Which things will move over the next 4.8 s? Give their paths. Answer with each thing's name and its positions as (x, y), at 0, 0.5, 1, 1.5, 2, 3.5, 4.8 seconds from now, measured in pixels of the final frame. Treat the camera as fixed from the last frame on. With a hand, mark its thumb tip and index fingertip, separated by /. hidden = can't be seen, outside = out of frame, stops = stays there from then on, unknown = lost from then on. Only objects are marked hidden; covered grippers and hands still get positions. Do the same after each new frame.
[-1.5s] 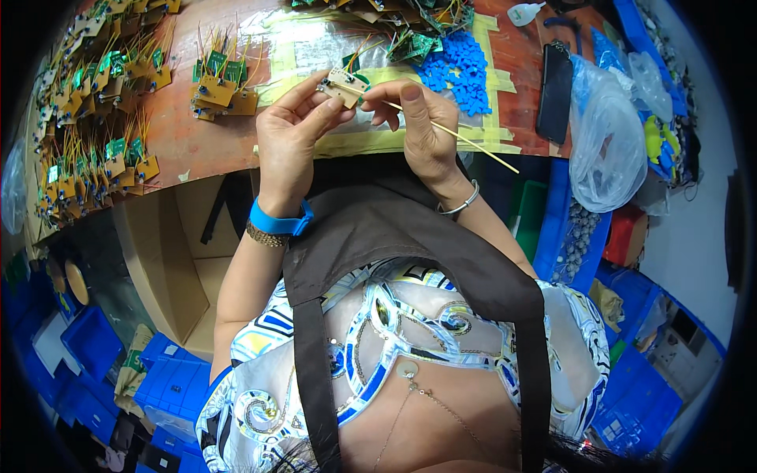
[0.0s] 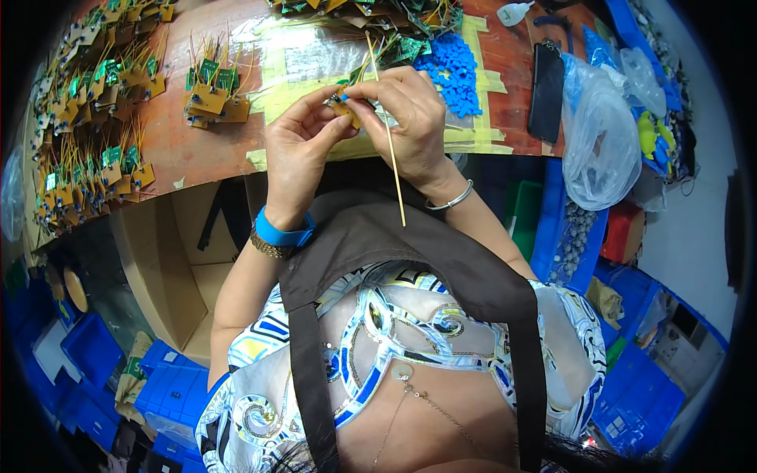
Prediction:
thin wooden stick: (386, 128) (382, 130) (376, 133) (438, 114) (473, 118) (417, 131) (456, 142)
small brown circuit board with wires: (343, 108) (341, 106) (341, 113) (212, 98) (212, 98) hidden hidden
small brown circuit board with wires: hidden hidden hidden hidden hidden (270, 66) (320, 90)
left hand: (349, 117)/(343, 86) (350, 116)/(346, 86) (324, 100)/(333, 88) (192, 88)/(180, 76) (405, 61)/(408, 34) (267, 61)/(260, 44) (315, 105)/(305, 78)
right hand: (358, 103)/(356, 91) (357, 105)/(352, 92) (351, 104)/(344, 92) (411, 77)/(411, 62) (453, 72)/(456, 59) (382, 99)/(370, 104) (402, 90)/(393, 82)

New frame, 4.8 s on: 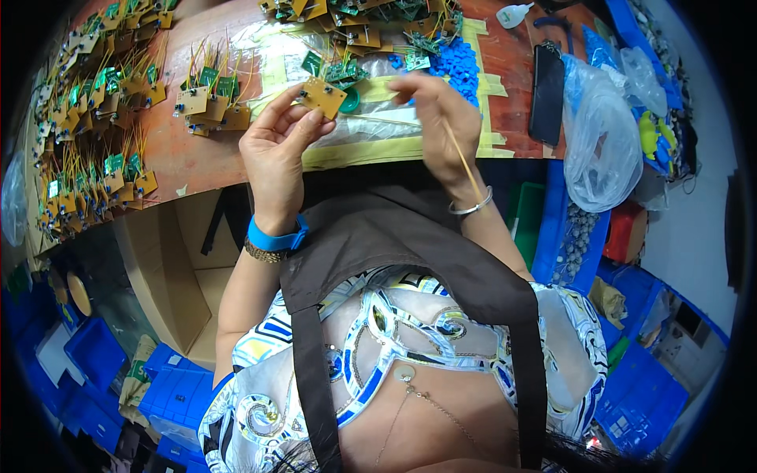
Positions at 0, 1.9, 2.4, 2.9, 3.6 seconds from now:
thin wooden stick: (458, 149) (381, 125) (373, 117) (226, 120) (230, 126)
small brown circuit board with wires: (322, 97) (344, 113) (282, 99) (202, 98) hidden
small stack of wired circuit boards: (213, 104) (213, 104) (213, 104) (192, 96) (195, 79)
left hand: (317, 112)/(306, 85) (333, 105)/(339, 92) (265, 100)/(267, 85) (192, 99)/(169, 90) (210, 78)/(205, 64)
right hand: (404, 98)/(394, 89) (350, 102)/(346, 84) (332, 99)/(327, 81) (214, 123)/(208, 74) (216, 122)/(220, 75)

